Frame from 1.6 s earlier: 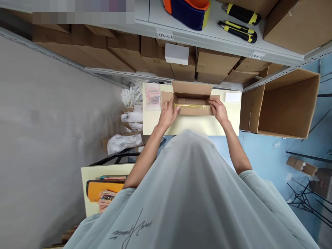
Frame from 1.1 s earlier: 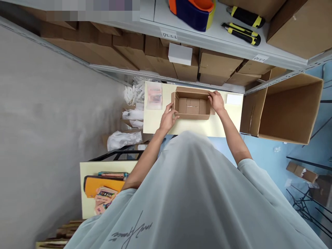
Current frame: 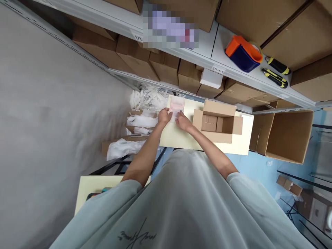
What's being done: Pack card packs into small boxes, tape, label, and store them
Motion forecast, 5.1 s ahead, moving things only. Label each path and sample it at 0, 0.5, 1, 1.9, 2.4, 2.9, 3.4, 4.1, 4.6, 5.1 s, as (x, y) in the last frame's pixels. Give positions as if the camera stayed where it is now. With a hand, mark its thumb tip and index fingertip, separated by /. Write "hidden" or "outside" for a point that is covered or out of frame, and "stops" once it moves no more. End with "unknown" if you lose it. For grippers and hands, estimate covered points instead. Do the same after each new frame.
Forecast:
pink card pack in clear sleeve: (177, 108) (177, 109) (210, 106) (222, 126) (227, 130) (248, 134) (248, 134) (248, 134) (248, 134) hidden
left hand: (172, 113)/(171, 110) (174, 110)/(174, 112) (195, 109)/(196, 108) (206, 124)/(211, 123) (208, 124)/(212, 122) (198, 124)/(193, 115) (210, 141)/(211, 127) (208, 133)/(209, 125) (208, 122)/(203, 100) (206, 121)/(205, 117)
right hand: (176, 120)/(176, 114) (173, 118)/(175, 115) (206, 123)/(204, 109) (219, 122)/(216, 122) (220, 123)/(217, 123) (241, 128)/(241, 125) (227, 143)/(225, 131) (228, 134)/(226, 127) (228, 119)/(237, 107) (230, 124)/(228, 121)

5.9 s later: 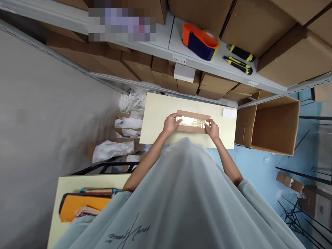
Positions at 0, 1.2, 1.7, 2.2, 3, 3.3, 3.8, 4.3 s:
orange and blue tape dispenser: (200, 42) (196, 94) (198, 115) (193, 129) (193, 133) (202, 131) (196, 121) (195, 121)
left hand: (181, 120)/(181, 117) (189, 112)/(188, 107) (192, 130)/(191, 127) (182, 117)/(181, 113) (184, 121)/(184, 122) (173, 117)/(172, 119) (171, 117)/(170, 119) unknown
right hand: (205, 124)/(205, 122) (193, 105)/(195, 100) (192, 124)/(189, 119) (191, 139)/(191, 130) (194, 140)/(197, 138) (203, 138)/(207, 138) (196, 126)/(204, 126) (195, 127)/(204, 126)

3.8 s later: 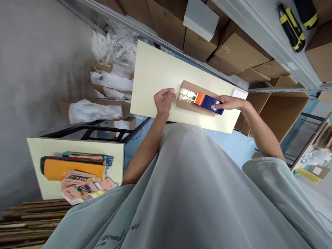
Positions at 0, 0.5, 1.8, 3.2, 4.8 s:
small cardboard box: (197, 98) hidden (197, 100) (211, 109) (199, 102)
orange and blue tape dispenser: (209, 103) (208, 103) (235, 114) (242, 59) hidden
right hand: (209, 110)/(215, 111) (206, 110)/(214, 110) (236, 111)/(239, 113) (241, 76)/(243, 69) unknown

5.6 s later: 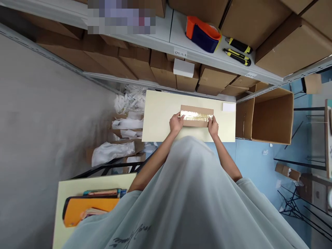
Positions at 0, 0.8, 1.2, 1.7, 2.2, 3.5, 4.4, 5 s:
small cardboard box: (197, 116) (181, 114) stops
orange and blue tape dispenser: (203, 34) (203, 34) (203, 34) (202, 33) hidden (208, 132) (217, 131) (210, 126)
left hand: (183, 115)/(182, 113) (161, 124)/(166, 119) (168, 88)/(173, 79) (190, 82)/(197, 74) (195, 121)/(196, 115) (203, 132)/(202, 128) (188, 134)/(187, 134) (183, 121)/(182, 122)
right hand: (209, 116)/(210, 114) (197, 128)/(195, 127) (215, 69)/(214, 62) (200, 42)/(206, 36) unknown

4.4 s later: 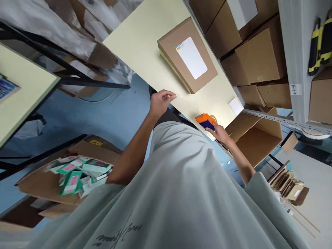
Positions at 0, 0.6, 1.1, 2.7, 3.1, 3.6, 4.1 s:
small cardboard box: (188, 57) (188, 57) (189, 55) hidden (195, 75) (197, 79) (188, 71)
orange and blue tape dispenser: (206, 122) (203, 112) (202, 113) (188, 99) (186, 106) (219, 102) (189, 103)
left hand: (175, 96)/(174, 96) (181, 78)/(179, 79) (197, 78)/(189, 72) unknown
right hand: (205, 127)/(208, 128) (200, 116)/(204, 113) (199, 117)/(203, 117) (191, 106)/(189, 105) (186, 114)/(186, 110) (217, 108)/(217, 107) (192, 110)/(189, 107)

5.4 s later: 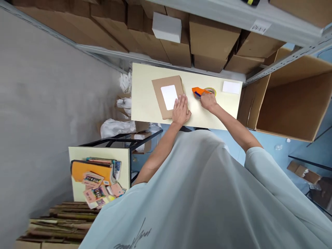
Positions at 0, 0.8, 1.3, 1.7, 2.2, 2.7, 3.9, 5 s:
small cardboard box: (170, 97) (157, 95) (157, 95) (166, 94) (170, 95) (171, 98) (177, 99) (193, 87)
orange and blue tape dispenser: (203, 93) outside outside hidden hidden hidden outside outside
left hand: (190, 111)/(188, 96) (174, 7)/outside (165, 67)/(169, 48) (181, 103)/(181, 94) (185, 106)/(182, 96) (182, 92)/(176, 83) (166, 95)/(169, 94) (204, 92)/(195, 77)
right hand: (201, 100)/(203, 98) outside outside (197, 99)/(200, 98) (187, 108)/(185, 110) (194, 104)/(191, 108) (192, 99)/(194, 105) (232, 95)/(233, 94)

